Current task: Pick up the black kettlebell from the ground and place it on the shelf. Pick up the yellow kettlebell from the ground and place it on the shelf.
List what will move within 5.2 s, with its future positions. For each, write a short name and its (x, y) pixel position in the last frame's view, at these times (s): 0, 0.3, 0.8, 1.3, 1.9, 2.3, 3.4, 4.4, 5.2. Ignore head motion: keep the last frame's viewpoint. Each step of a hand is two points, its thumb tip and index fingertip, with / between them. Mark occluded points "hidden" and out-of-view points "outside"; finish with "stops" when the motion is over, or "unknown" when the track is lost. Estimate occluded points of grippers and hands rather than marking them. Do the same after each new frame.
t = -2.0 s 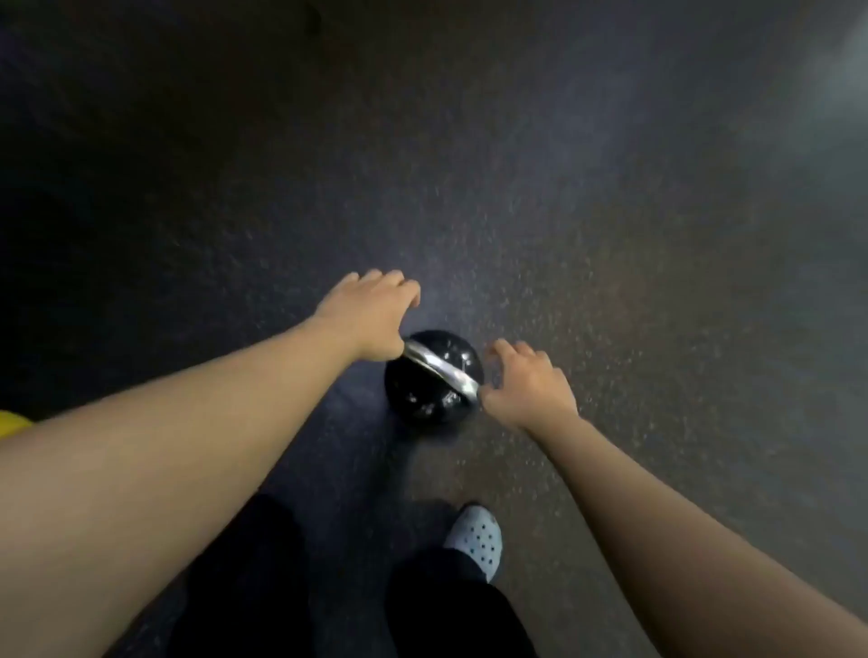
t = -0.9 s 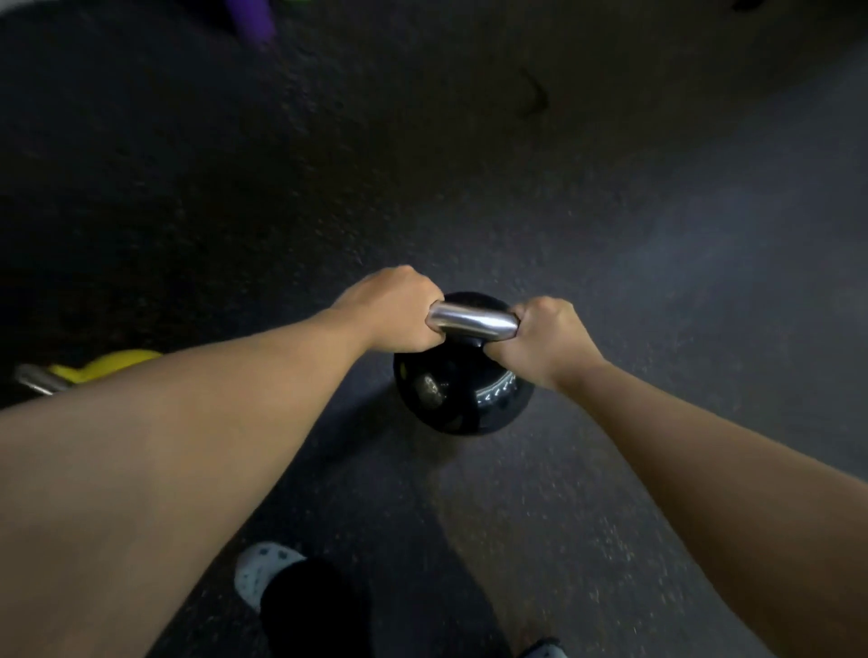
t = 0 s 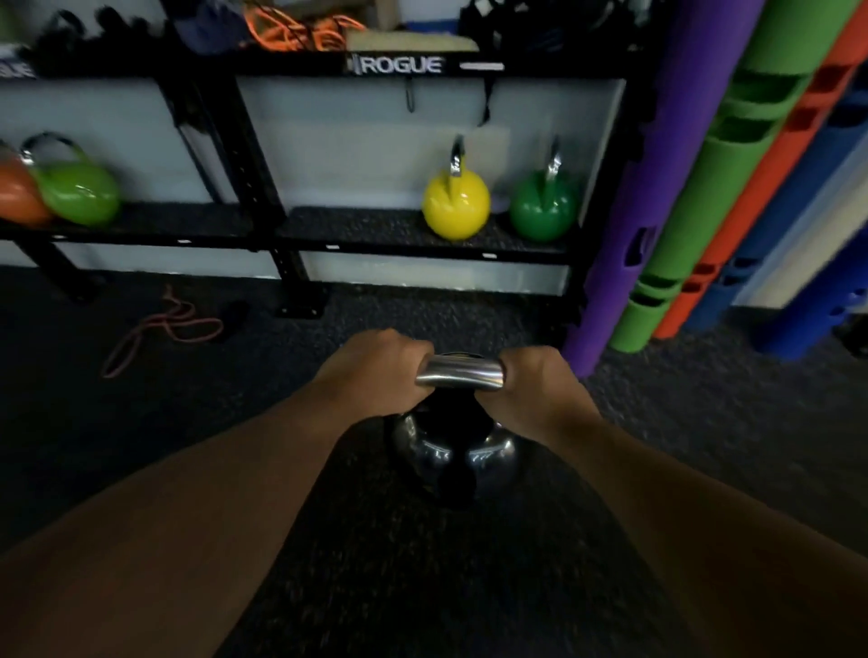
black kettlebell: (457, 431) (410, 314) (369, 218) (364, 205) (375, 211) stops
yellow kettlebell: outside outside outside outside outside outside outside outside (180, 385)
left hand: (427, 381)/(420, 378) (372, 255)/(366, 249) (342, 172)/(341, 163) (339, 166)/(340, 157) (348, 156)/(346, 150) (326, 155)/(322, 137) outside outside (132, 363)/(133, 366)
right hand: (486, 388)/(500, 394) (412, 250)/(421, 253) (373, 167)/(376, 165) (363, 164)/(364, 158) (369, 158)/(374, 154) (350, 150)/(351, 138) outside outside (154, 349)/(157, 332)

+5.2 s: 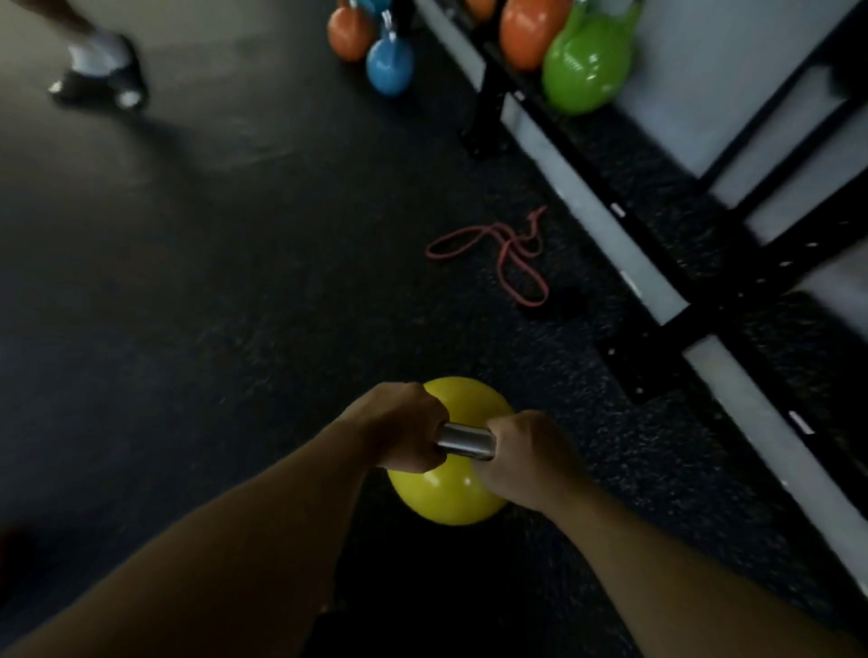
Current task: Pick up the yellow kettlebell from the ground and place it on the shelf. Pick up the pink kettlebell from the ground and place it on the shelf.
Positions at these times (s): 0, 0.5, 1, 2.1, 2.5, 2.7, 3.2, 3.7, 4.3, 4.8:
yellow kettlebell: (454, 450) (563, 270) (666, 184) (699, 173) stops
left hand: (437, 449)/(436, 441) (576, 226)/(574, 219) (672, 141)/(696, 125) (736, 108)/(762, 85) (592, 81)/(609, 65) (468, 91)/(475, 79) (84, 255)/(82, 243) outside outside outside
right hand: (474, 458)/(501, 458) (606, 244)/(613, 245) (714, 153)/(717, 152) (765, 128)/(783, 110) (642, 71)/(651, 51) (504, 78)/(507, 67) (133, 220)/(131, 211) outside outside outside

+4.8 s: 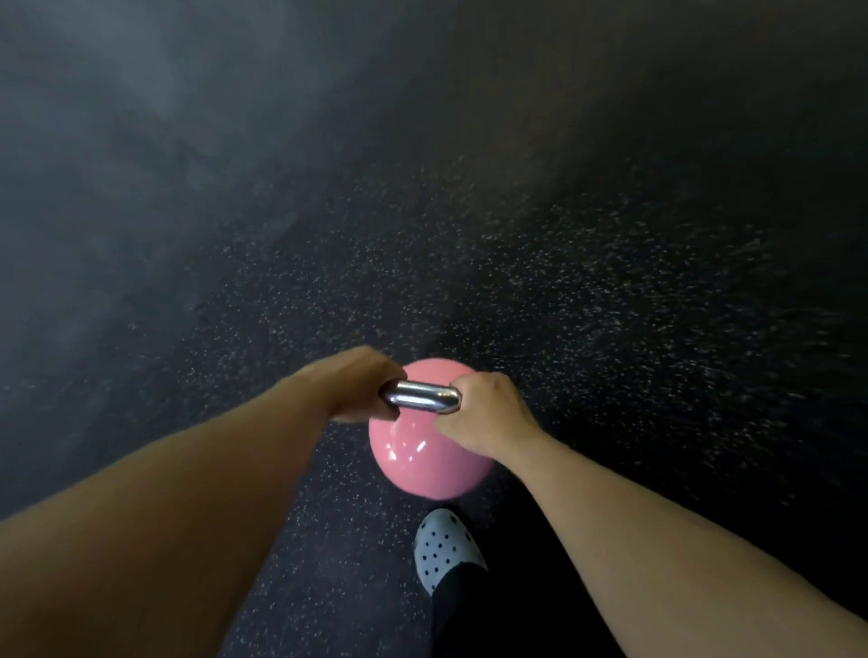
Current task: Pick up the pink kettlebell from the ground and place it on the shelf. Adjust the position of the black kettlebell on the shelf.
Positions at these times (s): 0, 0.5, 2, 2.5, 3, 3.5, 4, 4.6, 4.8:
pink kettlebell: (431, 427) (842, 471) hidden hidden hidden outside outside outside hidden
left hand: (386, 410)/(394, 404) outside unknown
right hand: (441, 417)/(449, 415) outside unknown

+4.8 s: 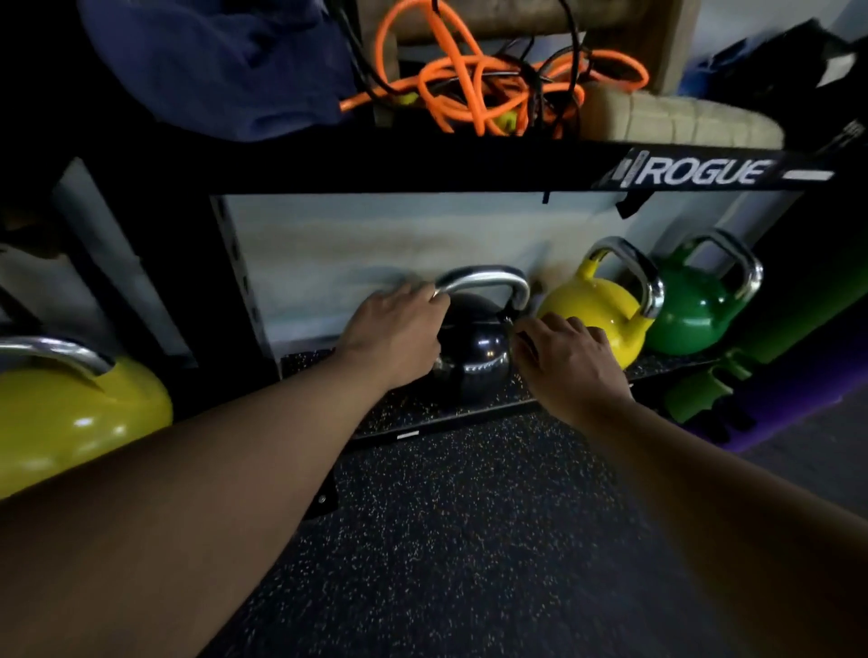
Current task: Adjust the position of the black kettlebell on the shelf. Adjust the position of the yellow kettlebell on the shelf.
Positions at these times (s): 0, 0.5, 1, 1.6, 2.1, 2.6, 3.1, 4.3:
black kettlebell: (472, 342) (475, 348) (466, 343) (458, 343) (450, 346) (450, 346) (455, 346) (400, 349)
left hand: (434, 327)/(439, 304) (475, 274)/(459, 267) (449, 271)/(420, 271) (463, 256)/(441, 250) (454, 253)/(443, 244) (452, 255)/(448, 248) (452, 256)/(446, 248) outside
right hand: (518, 340)/(520, 331) (492, 280)/(500, 270) (498, 270)/(495, 280) (506, 274)/(486, 265) (496, 274)/(481, 261) (492, 274)/(479, 261) (492, 274)/(479, 261) outside/(25, 329)

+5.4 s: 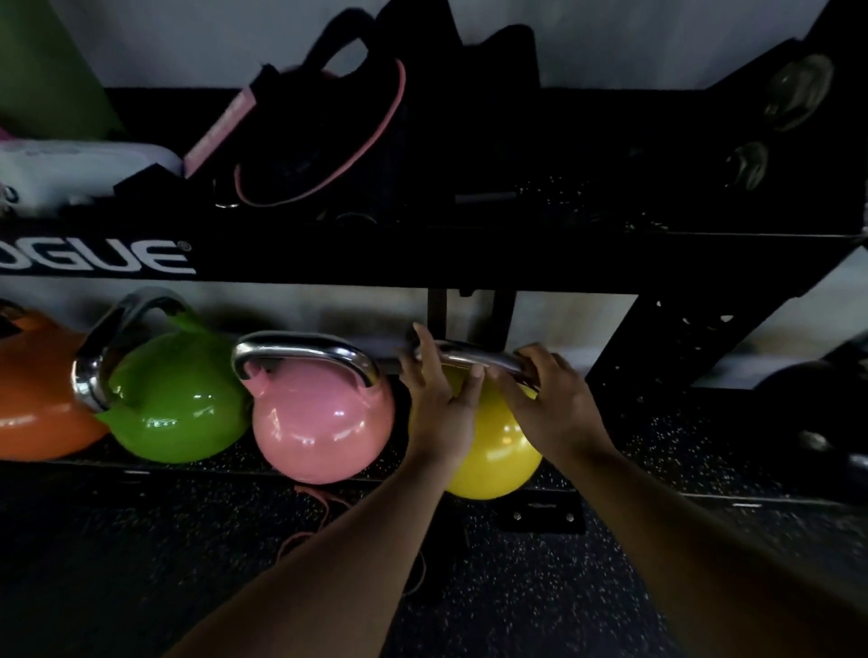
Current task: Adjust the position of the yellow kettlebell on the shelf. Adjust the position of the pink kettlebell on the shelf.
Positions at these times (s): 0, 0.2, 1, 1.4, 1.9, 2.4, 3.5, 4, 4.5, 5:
pink kettlebell: (320, 411) (320, 411) (320, 411) (320, 411) (320, 411) (320, 411) (297, 406) stops
left hand: (483, 362)/(417, 322) (488, 363)/(423, 334) (484, 317)/(472, 299) (483, 321)/(478, 298) (484, 319)/(482, 311) (407, 350)/(409, 366) (278, 315)/(270, 304) (294, 303)/(312, 296) (299, 299)/(323, 297) (297, 304)/(326, 308)
right hand: (495, 371)/(508, 369) (519, 346)/(518, 373) (520, 354)/(501, 337) (512, 354)/(504, 331) (509, 355)/(505, 332) (491, 351)/(490, 327) (311, 351)/(313, 347) (306, 348)/(314, 330) stops

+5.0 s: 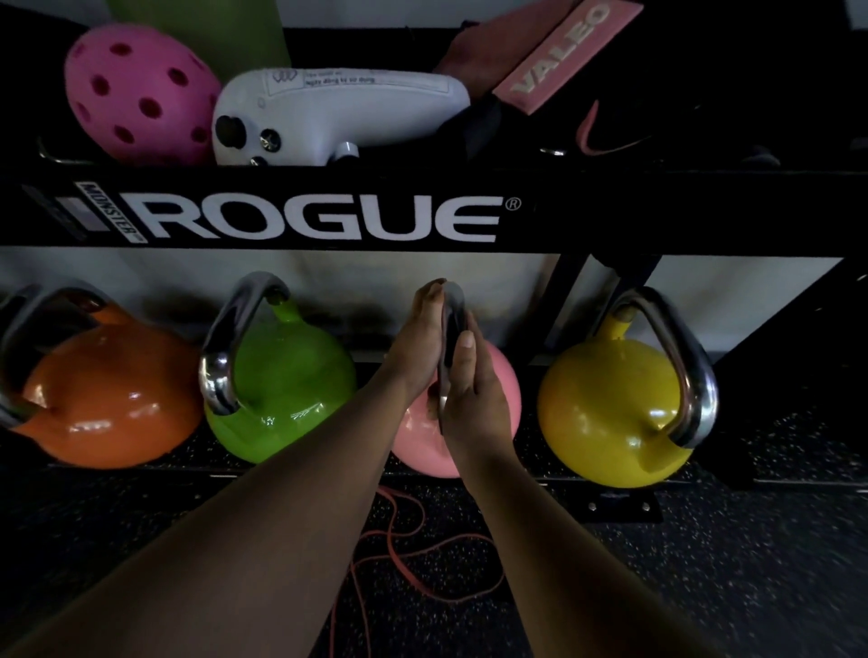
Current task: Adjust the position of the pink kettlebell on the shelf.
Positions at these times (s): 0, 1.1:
pink kettlebell: (456, 397) (484, 414)
left hand: (439, 288)/(457, 293) (532, 350)/(533, 332)
right hand: (462, 341)/(462, 313) (581, 410)/(561, 395)

